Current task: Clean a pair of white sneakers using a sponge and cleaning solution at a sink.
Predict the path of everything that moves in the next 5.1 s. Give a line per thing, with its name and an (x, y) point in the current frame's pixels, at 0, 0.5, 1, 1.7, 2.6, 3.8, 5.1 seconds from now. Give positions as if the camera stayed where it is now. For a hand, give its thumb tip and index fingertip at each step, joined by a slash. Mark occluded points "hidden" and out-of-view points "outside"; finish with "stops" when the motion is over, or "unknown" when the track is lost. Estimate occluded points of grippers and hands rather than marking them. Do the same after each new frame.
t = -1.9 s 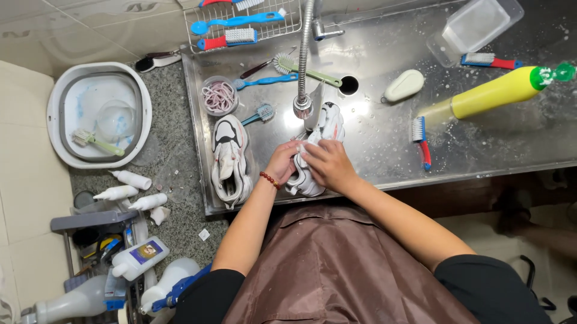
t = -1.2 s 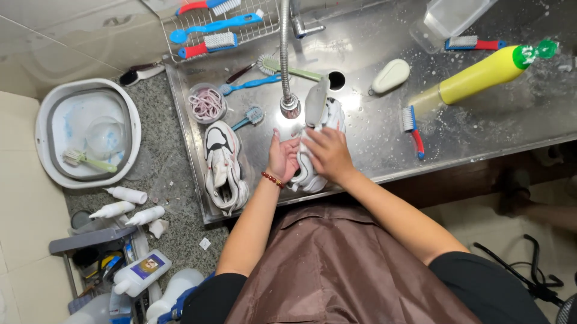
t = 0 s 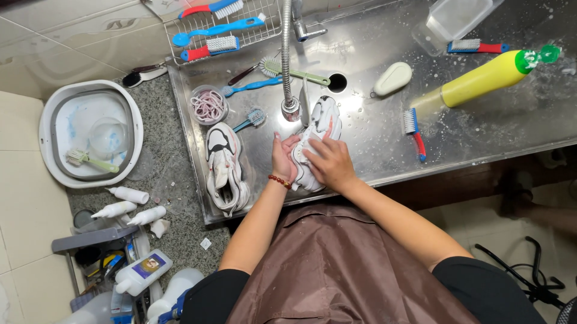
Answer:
white sneaker with pink stripes: (316, 140) (314, 140) (323, 148) (331, 149) (328, 151) (325, 156) (319, 146)
thin white sponge: hidden (317, 157) (336, 131) (343, 115) (338, 113) (336, 134) hidden
left hand: (274, 135)/(299, 137) (289, 137)/(302, 137) (317, 150)/(324, 136) (323, 156)/(334, 134) (301, 134)/(331, 135) (297, 136)/(327, 135) (302, 161)/(301, 151)
right hand: (310, 166)/(303, 153) (322, 172)/(318, 158) (343, 143)/(340, 128) (345, 128)/(342, 115) (340, 119)/(339, 107) (343, 142)/(336, 131) (330, 176)/(324, 164)

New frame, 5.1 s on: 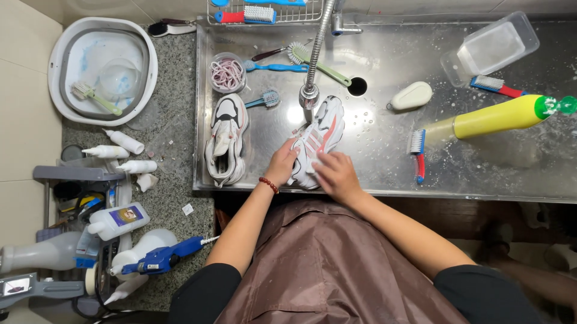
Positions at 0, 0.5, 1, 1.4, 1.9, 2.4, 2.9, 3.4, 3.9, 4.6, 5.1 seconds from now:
white sneaker with pink stripes: (318, 140) (320, 132) (325, 130) (327, 127) (328, 127) (335, 129) (342, 129) (350, 131) (348, 133) (342, 133) (338, 132)
thin white sponge: hidden (312, 146) (322, 177) (325, 167) (334, 149) (347, 168) (349, 172) (351, 174) (355, 177) (353, 165) (352, 162)
left hand: (298, 150)/(300, 141) (301, 143)/(308, 137) (309, 135)/(314, 130) (311, 134)/(317, 131) (315, 135)/(324, 138) (328, 144)/(333, 141) (333, 144)/(331, 129) (344, 142)/(341, 139) (339, 145)/(339, 144) (335, 145)/(337, 147) (333, 144)/(336, 146)
right hand: (323, 170)/(320, 157) (317, 169)/(314, 156) (328, 185)/(325, 172) (329, 177)/(327, 163) (333, 166)/(334, 151) (346, 174)/(349, 161) (357, 164)/(348, 158) (351, 175)/(355, 163) (346, 185)/(356, 166) (349, 170)/(351, 159) (350, 168)/(352, 161)

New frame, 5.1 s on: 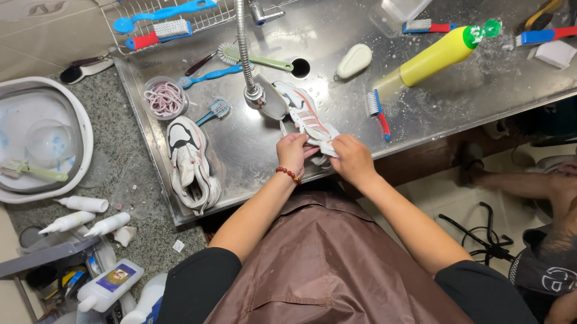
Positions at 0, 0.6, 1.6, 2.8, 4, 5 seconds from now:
white sneaker with pink stripes: (306, 121) (296, 126) (319, 136) (312, 137) (307, 128) (275, 117)
thin white sponge: (329, 148) (322, 140) (348, 133) (314, 147) (342, 142) (299, 144)
left hand: (305, 134)/(308, 135) (302, 146)/(305, 137) (306, 137)/(306, 146) (296, 123)/(299, 141) (295, 132)/(301, 120) (263, 140)/(265, 129)
right hand: (329, 154)/(329, 146) (321, 145)/(324, 132) (348, 143)/(346, 121) (320, 161)/(310, 145) (341, 146)/(338, 128) (302, 155)/(298, 134)

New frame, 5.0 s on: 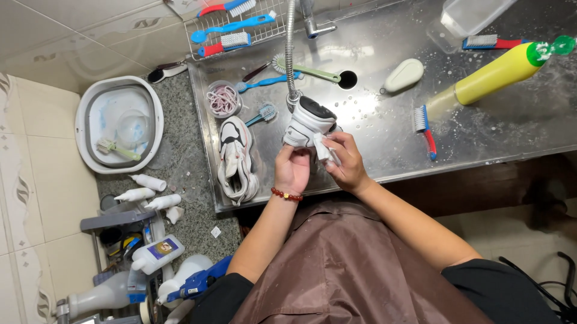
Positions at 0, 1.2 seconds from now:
white sneaker with pink stripes: (307, 123) (312, 140)
left hand: (292, 143)/(296, 134) (294, 151)/(308, 141)
right hand: (325, 161)/(324, 141) (328, 173)/(327, 148)

